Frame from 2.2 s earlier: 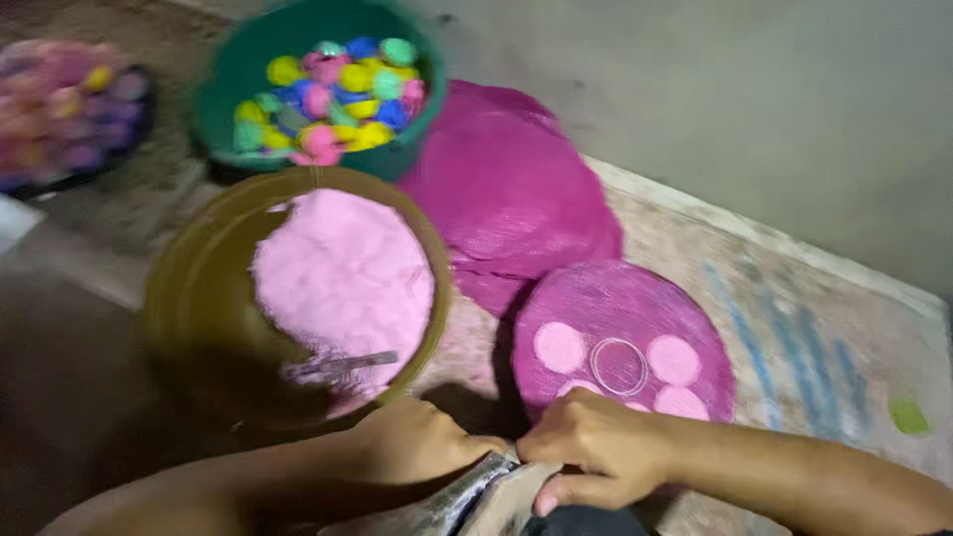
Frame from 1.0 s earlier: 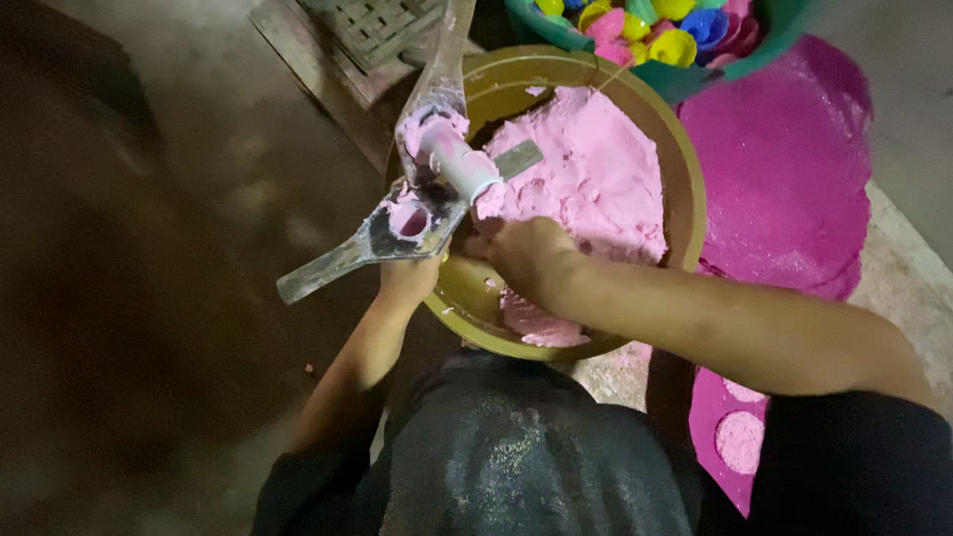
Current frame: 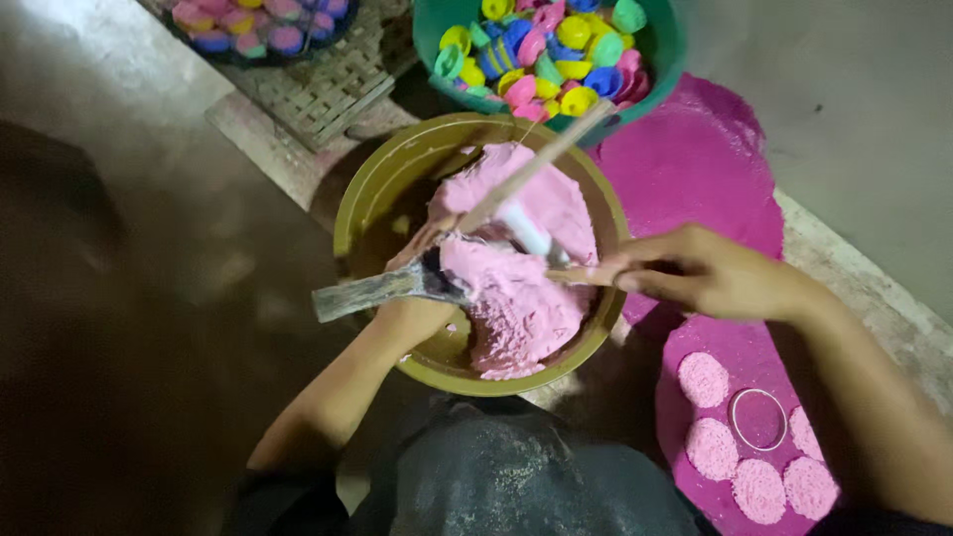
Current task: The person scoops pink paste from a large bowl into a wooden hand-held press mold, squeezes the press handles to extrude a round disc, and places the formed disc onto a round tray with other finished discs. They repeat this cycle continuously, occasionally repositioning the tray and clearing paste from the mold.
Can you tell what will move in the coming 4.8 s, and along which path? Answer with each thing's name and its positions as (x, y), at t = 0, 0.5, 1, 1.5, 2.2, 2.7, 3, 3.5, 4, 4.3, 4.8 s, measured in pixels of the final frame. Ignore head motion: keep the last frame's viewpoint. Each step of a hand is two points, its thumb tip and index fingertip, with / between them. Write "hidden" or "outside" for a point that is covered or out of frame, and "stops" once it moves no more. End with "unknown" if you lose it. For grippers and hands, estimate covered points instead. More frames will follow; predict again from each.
wooden press half with brass barrel: (436, 277) (441, 256) (434, 215) (441, 217) (449, 261) (439, 256) (469, 267) (465, 252) (422, 229) (439, 219) (356, 178)
wooden press half with white plunger: (488, 205) (494, 197) (473, 127) (477, 134) (517, 211) (495, 200) (535, 220) (539, 197) (467, 121) (443, 100) (380, 92)
metal knife: (543, 275) (560, 273) (510, 272) (525, 266) (525, 259) (533, 259) (514, 249) (486, 235) (461, 223) (512, 202) (491, 316)
left hand: (472, 275)/(456, 217) (471, 261)/(462, 245) (468, 213)/(461, 174) (464, 215)/(446, 163) (471, 273)/(473, 246) (463, 265)/(472, 221) (485, 268)/(496, 213) (485, 262)/(498, 205) (458, 208)/(437, 163) (470, 223)/(439, 164) (397, 195)/(394, 187)
right hand: (626, 285)/(597, 274) (607, 302)/(591, 272) (555, 314)/(536, 280) (574, 289)/(544, 265) (632, 276)/(614, 259) (611, 303)/(596, 269) (543, 288)/(538, 270) (545, 280)/(538, 251) (518, 271)/(501, 227) (551, 267)/(535, 226) (536, 341)/(509, 303)

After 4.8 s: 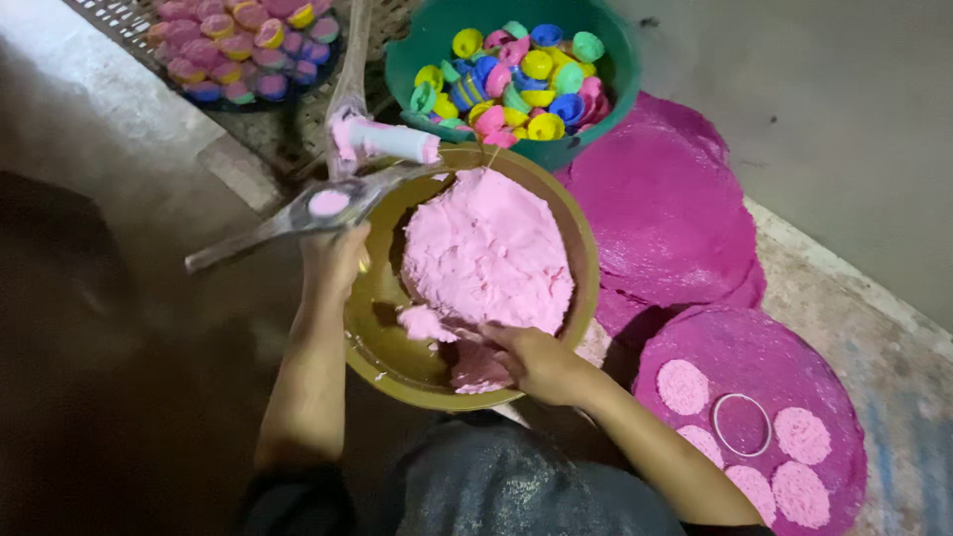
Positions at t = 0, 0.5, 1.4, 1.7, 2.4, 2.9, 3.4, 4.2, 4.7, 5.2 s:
wooden press half with brass barrel: (328, 205) (625, 402) (864, 494) outside (826, 478) (790, 452) (793, 421) (802, 439) outside outside
wooden press half with white plunger: (347, 127) (906, 418) outside outside (889, 483) (832, 453) (831, 436) (841, 448) outside outside
metal knife: (465, 332) (464, 341) (463, 359) stops
white plastic ring: (742, 424) (753, 437) (768, 454) (741, 448) (765, 451) (765, 451) (765, 451) (765, 451) (769, 463) (773, 468)
left hand: (368, 220)/(365, 213) (665, 447)/(666, 415) (760, 466)/(782, 435) (702, 454)/(718, 444) (798, 358)/(822, 353) (758, 323)/(780, 335) (792, 302)/(805, 318) (804, 324)/(819, 336) (755, 483)/(779, 458) (769, 489)/(767, 484)
right hand: (503, 353)/(477, 317) (936, 453)/(927, 320) outside outside outside (865, 500)/outside (856, 481)/(816, 493) (854, 484)/(829, 502) outside outside

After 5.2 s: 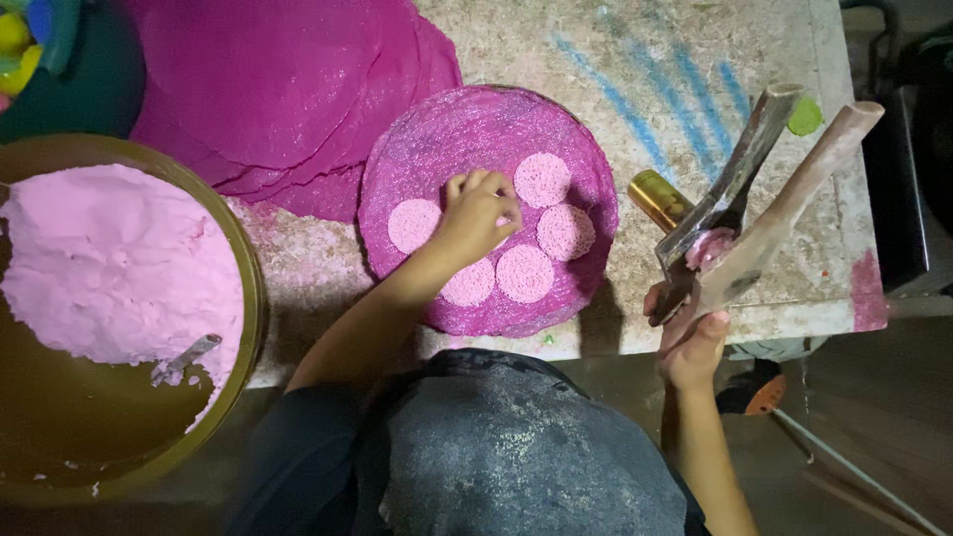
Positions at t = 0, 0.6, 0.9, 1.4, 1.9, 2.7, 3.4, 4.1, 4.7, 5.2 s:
wooden press half with brass barrel: (700, 238) (699, 240) (700, 238) (697, 241) (671, 232) (616, 227) (572, 220) (432, 239) (445, 226) (453, 236)
wooden press half with white plunger: (740, 268) (737, 271) (740, 262) (735, 268) (710, 252) (658, 244) (615, 240) (453, 209) (456, 201) (460, 212)
white plastic ring: (490, 217) (484, 220) (485, 218) (472, 183) (435, 170) (451, 210) (445, 239) (433, 233) stops
round tray with magenta mesh liner: (488, 210) (488, 210) (488, 210) (488, 210) (500, 205) (515, 187) (500, 194) stops
left hand: (517, 229)/(514, 226) (482, 212)/(499, 203) (497, 251)/(475, 174) (489, 218)/(453, 136) (380, 214)/(369, 181) (437, 255)/(432, 225) (447, 284)/(450, 266) (280, 153)/(333, 166) (303, 140)/(345, 161) (322, 161)/(355, 179)
right hand: (729, 323)/(689, 265) (725, 325)/(680, 276) (725, 317)/(680, 272) (725, 318)/(677, 271) (704, 307)/(659, 262) (653, 303)/(612, 260) (622, 301)/(580, 273) (498, 216)/(531, 263) (490, 214)/(516, 213) (494, 224)/(519, 240)

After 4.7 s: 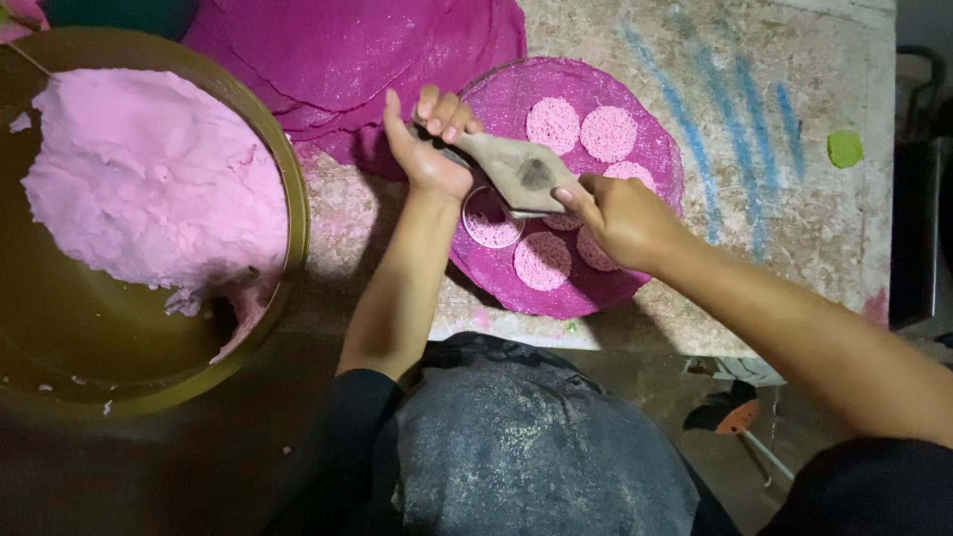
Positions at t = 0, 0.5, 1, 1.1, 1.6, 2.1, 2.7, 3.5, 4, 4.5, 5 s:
wooden press half with brass barrel: (509, 197) (512, 208) (385, 179) (348, 254) (209, 351) outside outside outside outside (3, 304) (104, 255)
wooden press half with white plunger: (526, 173) (523, 186) (421, 233) (377, 324) (270, 401) outside outside outside outside outside (96, 154)
metal knife: (220, 287) (220, 287) (220, 287) (220, 287) (220, 287) (220, 287) (186, 269) (127, 239) (238, 261) (85, 248) (27, 247)
left hand: (385, 84)/(423, 114) (393, 111)/(425, 135) (470, 249)/(459, 245) (438, 309)/(430, 297) (176, 329)/(205, 300) (51, 296)/(59, 279) (18, 298)/outside outside outside (48, 276)/outside (137, 253)/(135, 230)
right hand: (560, 192)/(577, 197) (558, 202)/(572, 224) (507, 292)/(527, 195) (473, 356)/(493, 237) (290, 376)/(323, 331) (71, 182)/outside (226, 246)/(222, 234) (152, 214)/(174, 192) (331, 238)/(266, 246) (186, 200)/(152, 206) (134, 206)/(102, 197)

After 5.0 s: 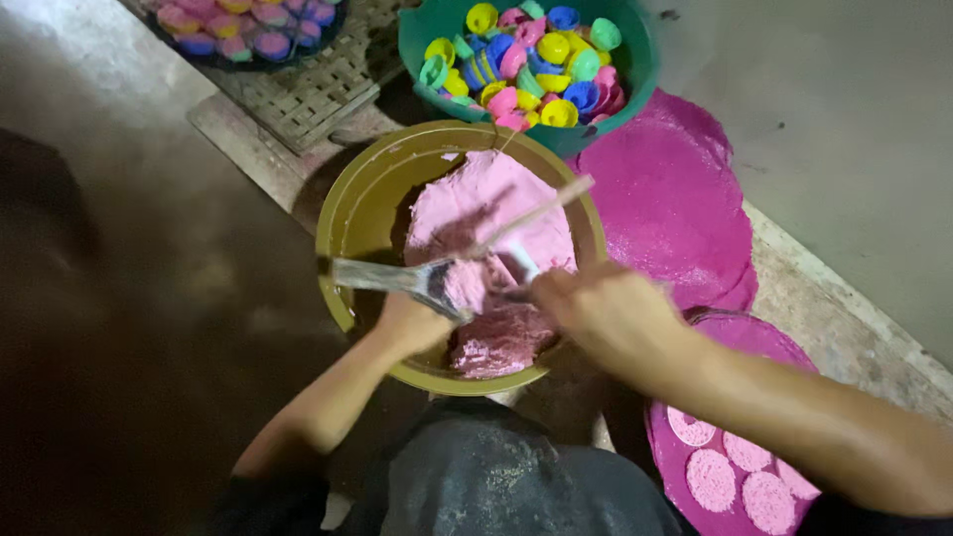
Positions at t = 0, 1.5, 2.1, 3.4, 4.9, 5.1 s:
wooden press half with brass barrel: (447, 284) (425, 245) (403, 224) (620, 382) (740, 436) (737, 424)
wooden press half with white plunger: (503, 234) (491, 167) (439, 118) (878, 428) (791, 449) (786, 441)
metal knife: (514, 292) (491, 250) (435, 220) hidden (506, 346) (506, 346)
left hand: (470, 299)/(473, 282) (446, 241)/(439, 179) (431, 216)/(413, 173) (634, 418)/(635, 390) (719, 316)/(739, 329) (734, 309)/(759, 328)
right hand: (574, 307)/(559, 289) (561, 281)/(541, 251) (487, 284)/(468, 238) (893, 441)/(861, 333) (826, 502)/outside (796, 490)/(753, 527)

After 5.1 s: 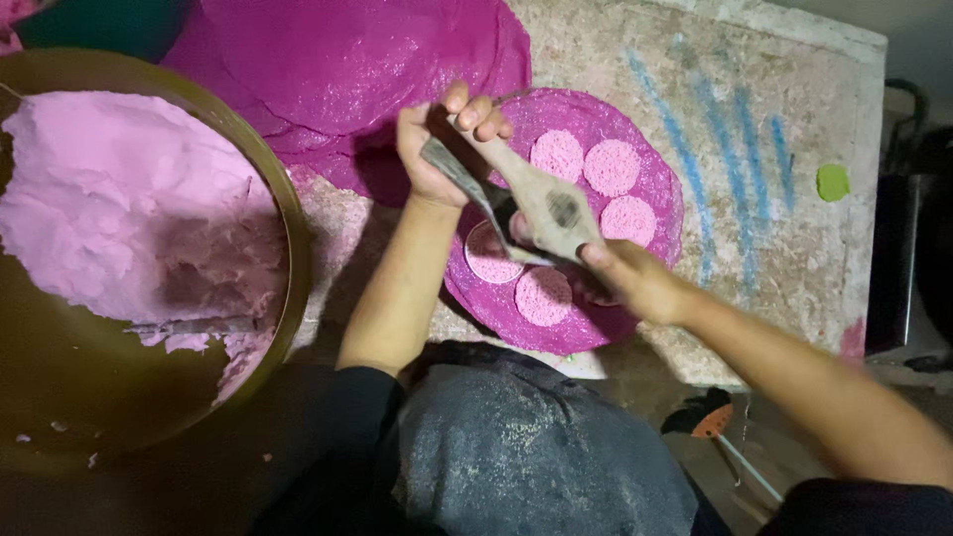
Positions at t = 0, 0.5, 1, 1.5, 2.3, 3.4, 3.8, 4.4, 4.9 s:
wooden press half with brass barrel: (506, 223) (638, 225) (687, 243) (681, 230) (536, 246) (498, 214) (498, 232) (496, 207) (742, 209)
wooden press half with white plunger: (555, 210) (738, 260) (776, 279) (762, 268) (598, 233) (530, 196) (527, 208) (522, 187) (770, 240)
white plastic ring: (494, 252) (497, 251) (501, 185) (485, 203) (492, 244) stops
left hand: (424, 100)/(454, 108) (497, 290)/(504, 197) (502, 224)/(493, 124) (447, 233)/(434, 194) (423, 161)/(504, 123) (409, 87)/(430, 100) (411, 116)/(431, 124) (402, 74)/(426, 91) (496, 281)/(487, 196)
right hand: (587, 248)/(584, 291) (742, 322)/(624, 278) (756, 347)/(647, 290) (742, 343)/(632, 276) (628, 284)/(572, 293) (556, 230)/(564, 222) (557, 237)/(570, 270) (549, 222)/(558, 222) (739, 297)/(714, 269)

